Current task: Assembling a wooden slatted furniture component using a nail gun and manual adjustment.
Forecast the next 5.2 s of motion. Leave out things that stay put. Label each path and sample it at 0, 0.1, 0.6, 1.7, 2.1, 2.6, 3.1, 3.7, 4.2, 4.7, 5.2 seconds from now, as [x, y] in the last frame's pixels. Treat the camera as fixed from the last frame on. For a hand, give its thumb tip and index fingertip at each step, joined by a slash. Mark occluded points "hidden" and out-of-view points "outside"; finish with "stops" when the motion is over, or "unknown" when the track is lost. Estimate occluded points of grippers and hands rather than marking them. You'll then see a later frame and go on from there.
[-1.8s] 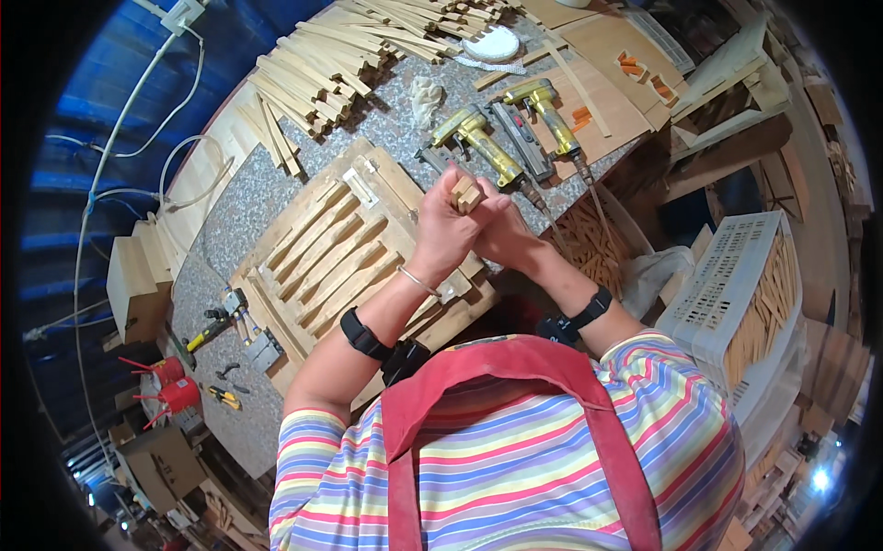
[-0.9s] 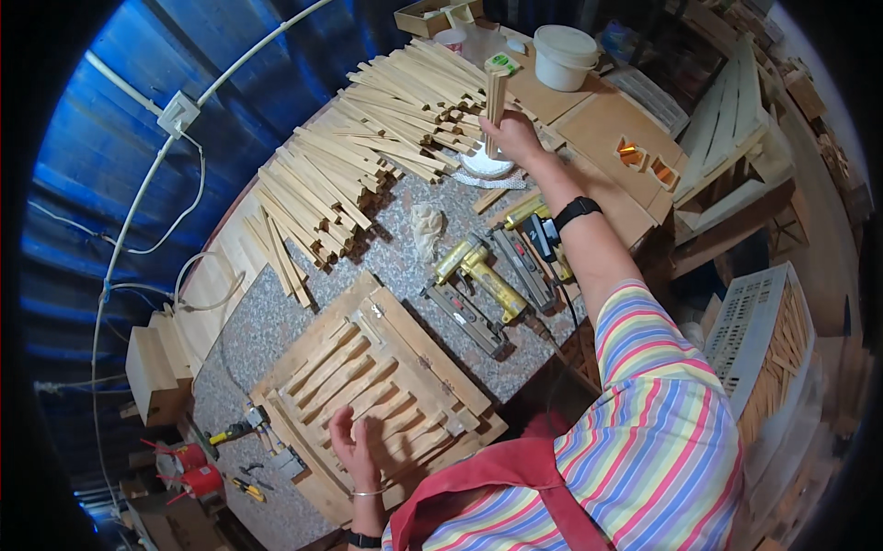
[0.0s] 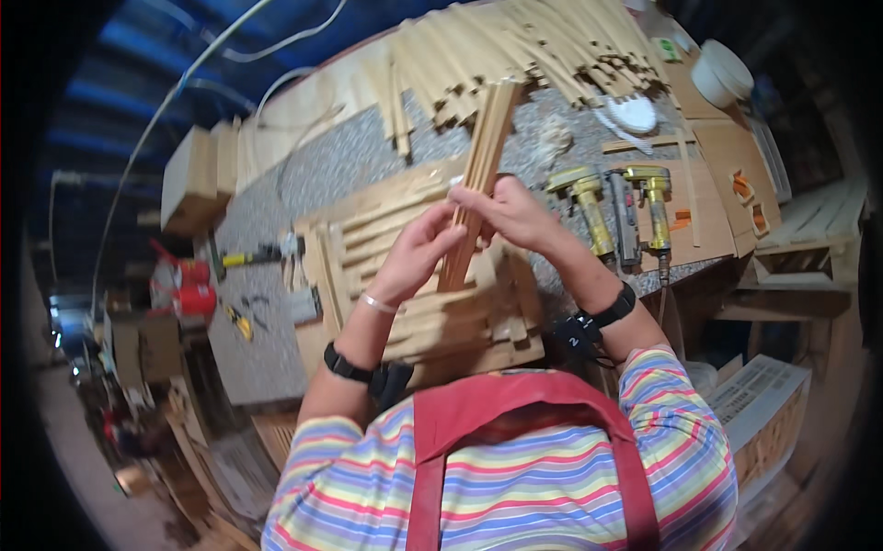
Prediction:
grooved wooden side rail: [470, 183] [439, 199] [320, 301] [337, 308] stops
grooved wooden side rail: [484, 186] [467, 192] [450, 278] [450, 272] [449, 263] [452, 271] stops
thin wooden end strip: hidden hidden hidden hidden hidden [399, 93] [335, 215] [400, 199] [360, 226] stops
thin wooden end strip: hidden hidden hidden hidden hidden hidden [370, 179] [413, 148] [433, 324] [440, 360] [444, 351]
left hand: [464, 228]/[477, 214] [435, 235]/[450, 227] [327, 299]/[337, 294] [354, 299]/[345, 304] [359, 307]/[350, 314] [336, 322]/[331, 326] [294, 229]/[306, 206] [355, 223]/[351, 218] [407, 329]/[407, 314] [435, 366]/[437, 357] [432, 361]/[436, 349]
right hand: [453, 197]/[453, 217] [466, 184]/[463, 202] [504, 252]/[489, 243] [493, 247]/[489, 230] [489, 247]/[485, 232] [399, 132]/[421, 124] [426, 221]/[425, 200] [461, 173]/[461, 166] [467, 314]/[468, 304] [490, 353]/[485, 350] [492, 344]/[488, 344]

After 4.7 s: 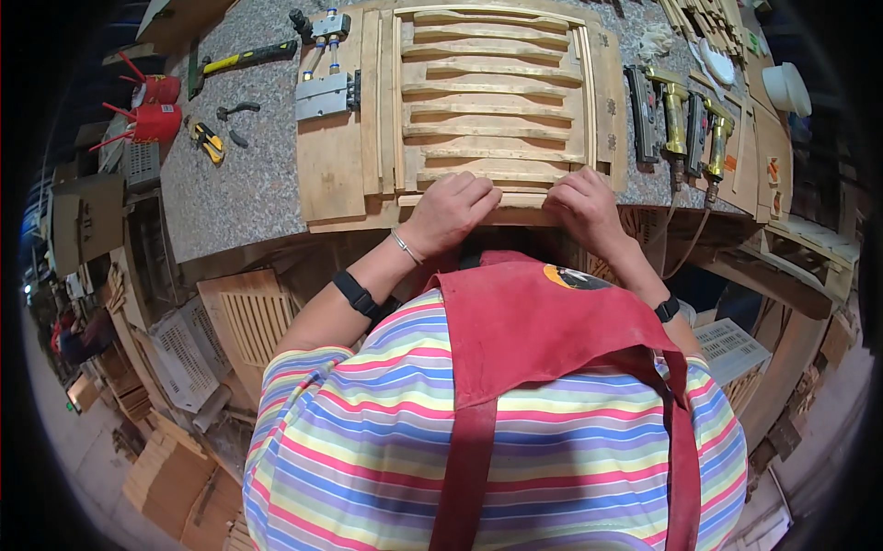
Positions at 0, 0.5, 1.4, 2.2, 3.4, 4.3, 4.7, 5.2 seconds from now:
thin wooden end strip: [497, 201] [505, 192] [514, 177] [553, 123] stops
wooden assembly jig with pneumatic clamp: [476, 110] [476, 110] [476, 110] [476, 110] [465, 96] [475, 93] [464, 89] [464, 89]
yellow pneumatic nail gun: [672, 113] [672, 113] [672, 113] [672, 113] [672, 113] [690, 189] [635, 142] [632, 130]
hammer with yellow and black handle: [239, 59] [239, 59] [239, 59] [239, 59] [223, 42] [234, 36] stops
left hand: [488, 207]/[496, 195] [486, 200]/[497, 185] [499, 183]/[509, 167] [343, 34]/[330, 8] [263, 43]/[256, 31] [582, 103]/[589, 78] [573, 78]/[577, 53] [568, 67]/[567, 44]
right hand: [556, 207]/[556, 202] [563, 197]/[562, 195] [542, 193]/[540, 187] [449, 33]/[476, 2] [424, 34]/[454, 1] [688, 177]/[682, 154] [626, 139]/[614, 123] [623, 128]/[610, 109]

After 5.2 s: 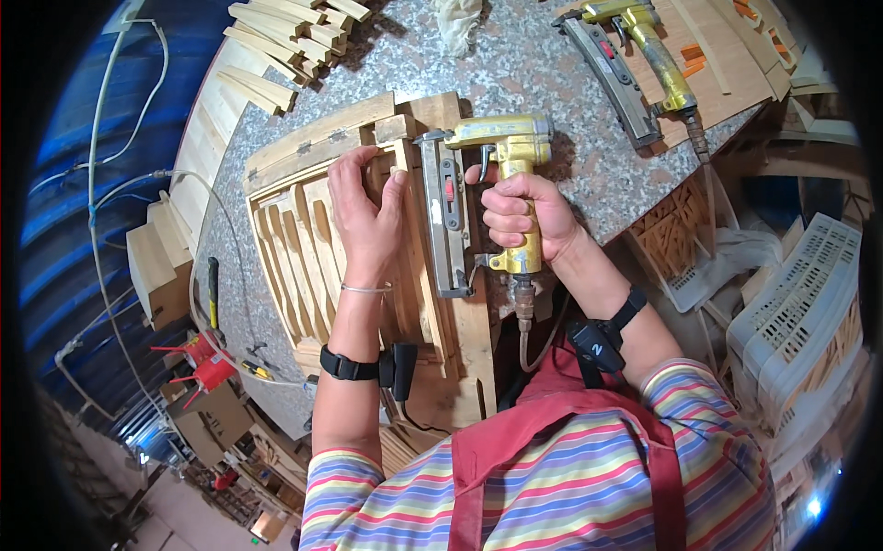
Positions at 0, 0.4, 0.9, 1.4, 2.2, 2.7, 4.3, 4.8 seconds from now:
grooved wooden side rail: [315, 171] [315, 171] [315, 171] [315, 171] [315, 171] [459, 245] [444, 368] [444, 368]
thin wooden end strip: [266, 275] [266, 275] [266, 275] [266, 275] [266, 275] [319, 189] [306, 347] [306, 347]
thin wooden end strip: [425, 258] [425, 258] [425, 258] [425, 258] [425, 258] [431, 339] [423, 249] [423, 249]
wooden assembly jig with pneumatic clamp: [356, 269] [356, 269] [356, 269] [356, 269] [357, 278] [385, 251] [372, 285] [372, 285]
yellow pneumatic nail gun: [513, 182] [510, 176] [520, 197] [542, 363] [541, 373] [666, 298] [435, 129] [436, 129]
left hand: [399, 173]/[376, 153] [396, 171]/[373, 151] [386, 173]/[356, 150] [435, 344]/[444, 320] [431, 353]/[436, 332] [284, 245]/[253, 241] [370, 201]/[329, 185] unknown
right hand: [505, 184]/[472, 179] [498, 179]/[469, 176] [513, 198]/[479, 198] [537, 365]/[510, 358] [534, 380]/[513, 372] [656, 288]/[619, 247] [442, 146]/[412, 163] [442, 151]/[417, 164]

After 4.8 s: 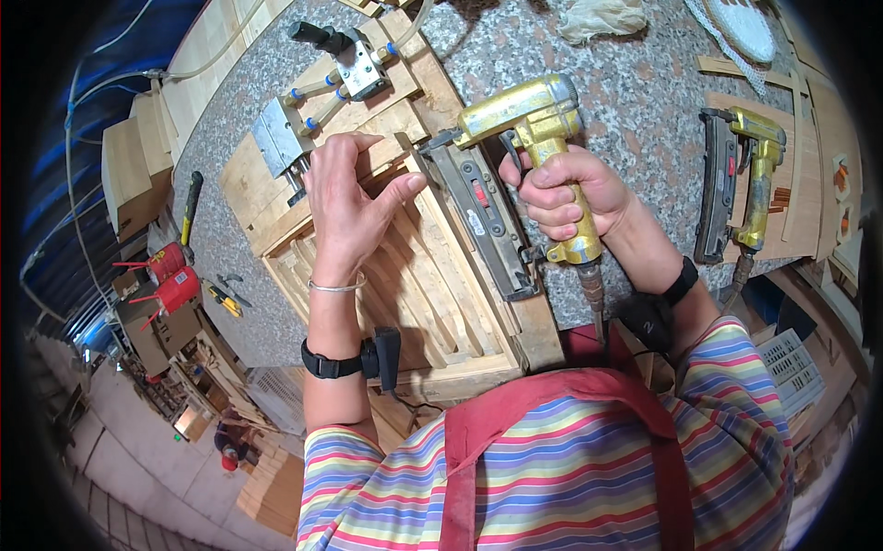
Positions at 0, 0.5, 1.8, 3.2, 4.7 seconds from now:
wooden assembly jig with pneumatic clamp: [386, 252] [386, 252] [386, 252] [379, 223] [389, 254]
yellow pneumatic nail gun: [550, 160] [551, 157] [600, 365] [630, 158] [630, 158]
right hand: [538, 177]/[504, 178] [525, 172]/[505, 176] [591, 375]/[572, 372] [712, 279]/[721, 255] [712, 489]/[718, 485]

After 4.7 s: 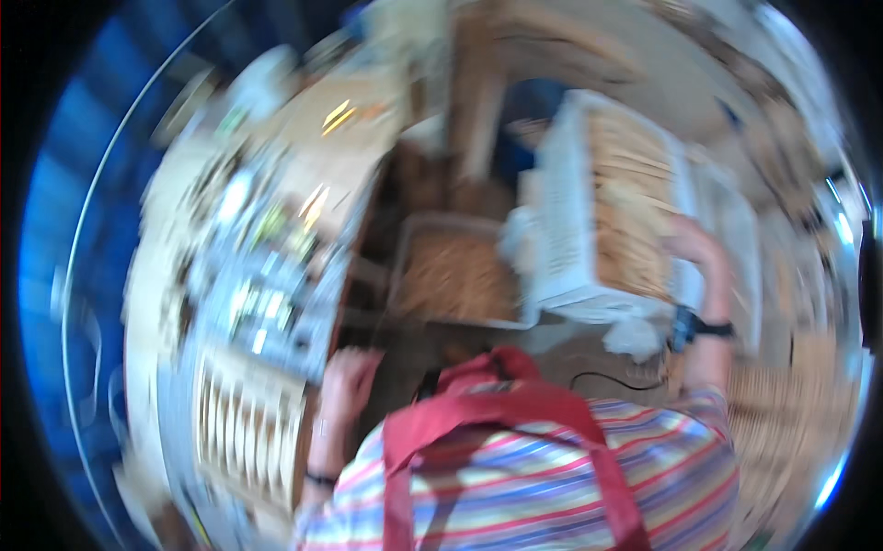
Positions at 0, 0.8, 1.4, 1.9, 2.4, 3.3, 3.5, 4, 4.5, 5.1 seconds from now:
bundle of flat wooden slats: [642, 218] [234, 226] [238, 239] [242, 251] [212, 169] [187, 263] [202, 282] [231, 473] [242, 489] [235, 480]
flat wooden slat: hidden hidden hidden hidden hidden hidden hidden [214, 222] [199, 413] [197, 422]
left hand: [375, 359]/[381, 354] [272, 225]/[212, 215] [245, 219]/[226, 216] [255, 227]/[212, 222] [271, 400]/[244, 397] [166, 335]/[209, 305] [222, 295]/[227, 295] [234, 453]/[233, 446] [245, 474]/[242, 466] [243, 467]/[238, 457]
right hand: [661, 246]/[660, 237] [267, 288]/[250, 278] [264, 291]/[246, 283] [250, 278]/[233, 264] [203, 185]/[209, 178] [173, 243]/[178, 255] [219, 243]/[224, 235] [260, 217]/[253, 215] [216, 392]/[208, 402] [224, 441]/[220, 434]

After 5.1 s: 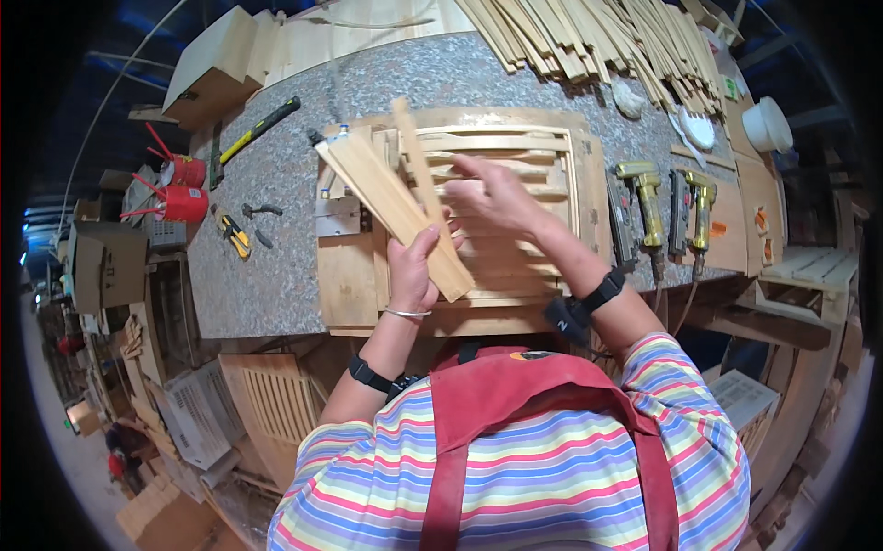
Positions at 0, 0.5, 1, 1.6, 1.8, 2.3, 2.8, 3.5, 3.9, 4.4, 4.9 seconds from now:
bundle of flat wooden slats: [395, 214] [380, 233] [377, 230] [379, 240] [375, 239] [396, 222] [383, 239] [382, 251] [384, 251] [394, 239] [407, 242]
flat wooden slat: [421, 172] [486, 156] stops
flat wooden slat: hidden hidden hidden hidden hidden [455, 210] [469, 265] [491, 198] stops
left hand: [434, 227]/[433, 208] [420, 240]/[415, 223] [419, 235]/[415, 219] [416, 248]/[412, 232] [415, 248]/[411, 230] [439, 245]/[435, 224] [424, 245]/[417, 229] [418, 258]/[410, 237] [418, 260]/[410, 238] [424, 250]/[423, 235] [449, 258]/[449, 242]
right hand: [455, 184]/[451, 170] [492, 166]/[474, 155] [482, 171]/[465, 160] [473, 187]/[458, 179] [473, 188]/[463, 182] [479, 195]/[462, 172] [466, 273]/[485, 248] [499, 206]/[477, 196] [497, 209]/[477, 201] [483, 212]/[470, 202] [474, 217]/[463, 209]

